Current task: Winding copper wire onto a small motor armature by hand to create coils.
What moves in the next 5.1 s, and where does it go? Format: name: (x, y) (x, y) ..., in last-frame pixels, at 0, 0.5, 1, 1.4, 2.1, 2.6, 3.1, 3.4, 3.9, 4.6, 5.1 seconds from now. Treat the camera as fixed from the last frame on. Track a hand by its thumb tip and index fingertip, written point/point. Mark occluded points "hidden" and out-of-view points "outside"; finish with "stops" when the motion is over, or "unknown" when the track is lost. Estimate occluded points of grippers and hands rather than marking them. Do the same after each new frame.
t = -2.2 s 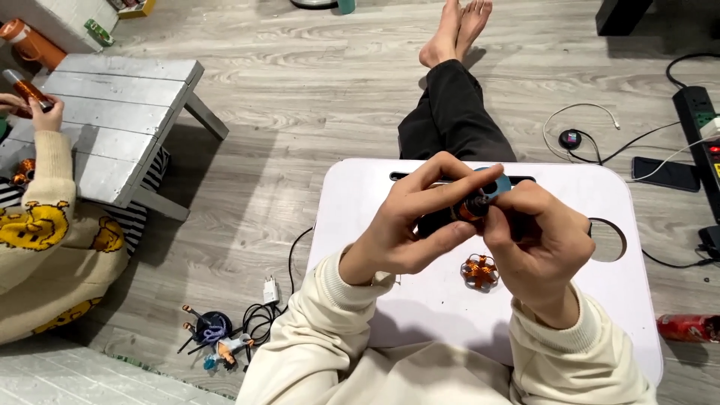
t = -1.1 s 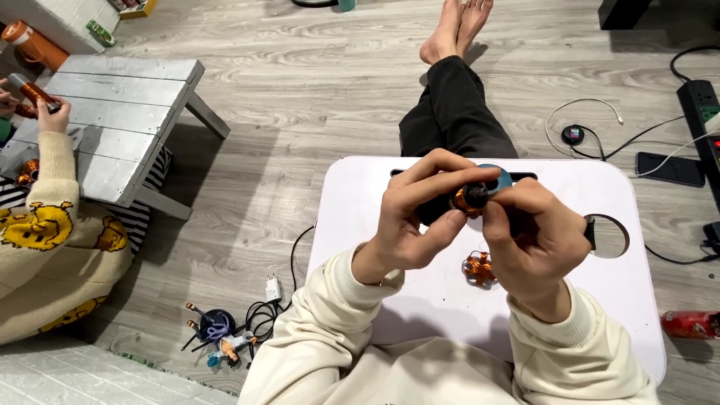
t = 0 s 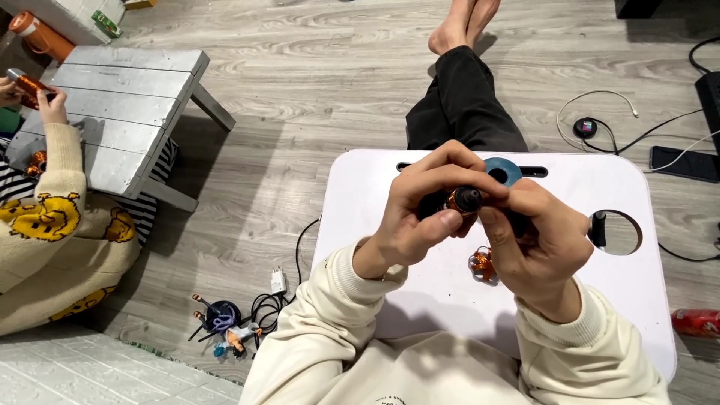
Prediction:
black motor armature with copper windings: (462, 200) (482, 189) (464, 196) (459, 198) (463, 193) (456, 196) (455, 202) (456, 202) (456, 201) (479, 192) (468, 197)
left hand: (459, 223)/(495, 192) (472, 199)/(502, 165) (465, 223)/(493, 184) (458, 226)/(489, 192) (457, 213)/(498, 177) (460, 214)/(498, 174) (464, 221)/(502, 186) (467, 224)/(506, 183) (467, 223)/(506, 186) (469, 195)/(502, 164) (465, 219)/(503, 179)
right hand: (480, 206)/(492, 208) (500, 198)/(508, 195) (483, 205)/(493, 201) (478, 206)/(488, 202) (479, 206)/(488, 204) (480, 199)/(479, 203) (477, 201)/(476, 204) (477, 200)/(478, 204) (478, 200)/(479, 201) (498, 199)/(506, 196) (488, 205)/(497, 203)

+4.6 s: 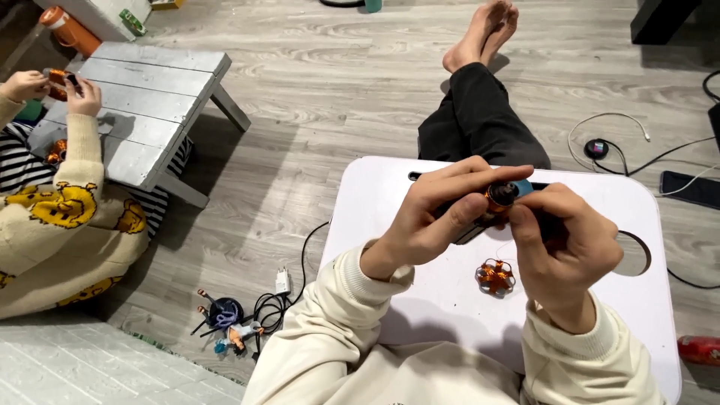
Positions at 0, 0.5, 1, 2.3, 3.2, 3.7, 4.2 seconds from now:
black motor armature with copper windings: (495, 199) (484, 203) (474, 211) (482, 212) (494, 199) (489, 203) (486, 200)
left hand: (486, 201)/(520, 172) (481, 225)/(521, 187) (474, 241)/(506, 203) (477, 230)/(520, 186) (484, 217)/(520, 177) (483, 222)/(512, 189) (478, 217)/(504, 184)
right hand: (512, 207)/(521, 205) (503, 213)/(512, 211) (490, 221)/(503, 219) (498, 225)/(504, 217) (504, 215)/(514, 209) (505, 217)/(515, 216) (504, 218)/(513, 217)

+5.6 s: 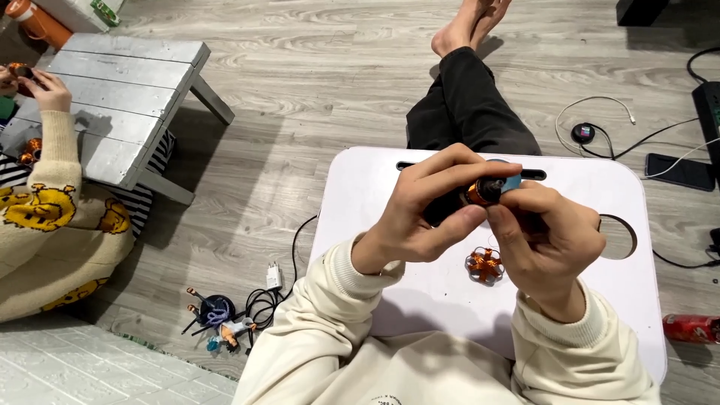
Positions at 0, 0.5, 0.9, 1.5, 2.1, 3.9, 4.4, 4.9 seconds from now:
black motor armature with copper windings: (480, 192) (483, 198) (478, 203) (481, 209) (491, 204) (548, 173) (515, 195) (499, 200)
left hand: (481, 217)/(508, 169) (485, 216)/(515, 180) (475, 222)/(516, 189) (476, 229)/(513, 184) (477, 215)/(497, 186) (523, 212)/(529, 197) (502, 202)/(539, 178) (500, 225)/(523, 184)
right hand: (488, 207)/(499, 204) (496, 219)/(499, 212) (493, 219)/(496, 216) (498, 224)/(500, 212) (506, 220)/(509, 209) (562, 187)/(549, 188) (519, 214)/(524, 207) (514, 217)/(518, 211)

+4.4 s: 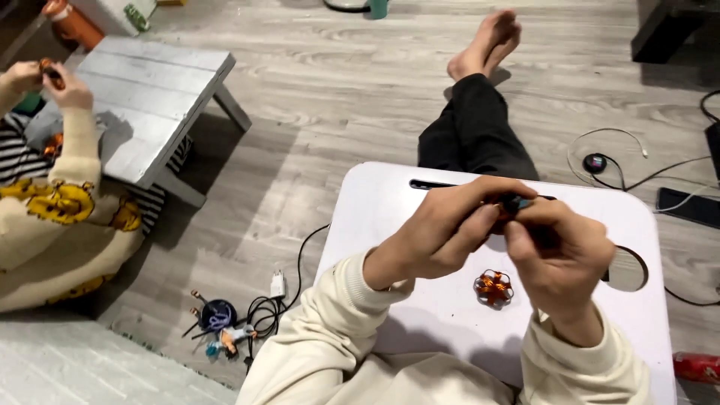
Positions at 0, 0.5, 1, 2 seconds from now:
black motor armature with copper windings: (506, 207) (491, 212) (501, 205) (485, 225)
left hand: (492, 213)/(527, 192) (490, 235)/(511, 196) (497, 225)/(519, 185) (476, 250)/(505, 217)
right hand: (512, 227)/(516, 220) (506, 229)/(509, 223) (508, 225)/(513, 222) (496, 244)/(501, 240)

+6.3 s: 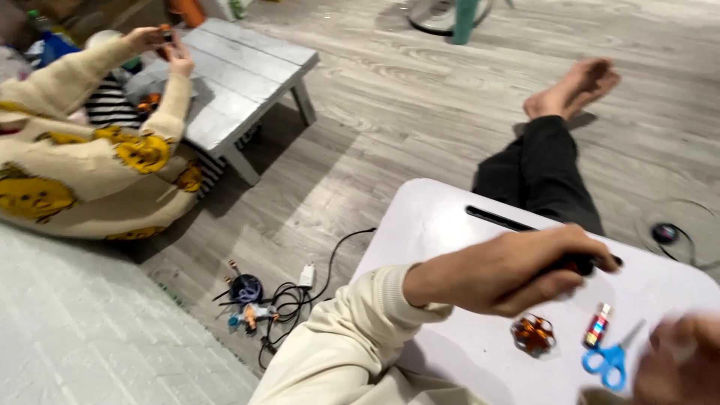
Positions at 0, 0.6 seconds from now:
right hand: (647, 368)/(665, 347) (564, 291)/(574, 285)

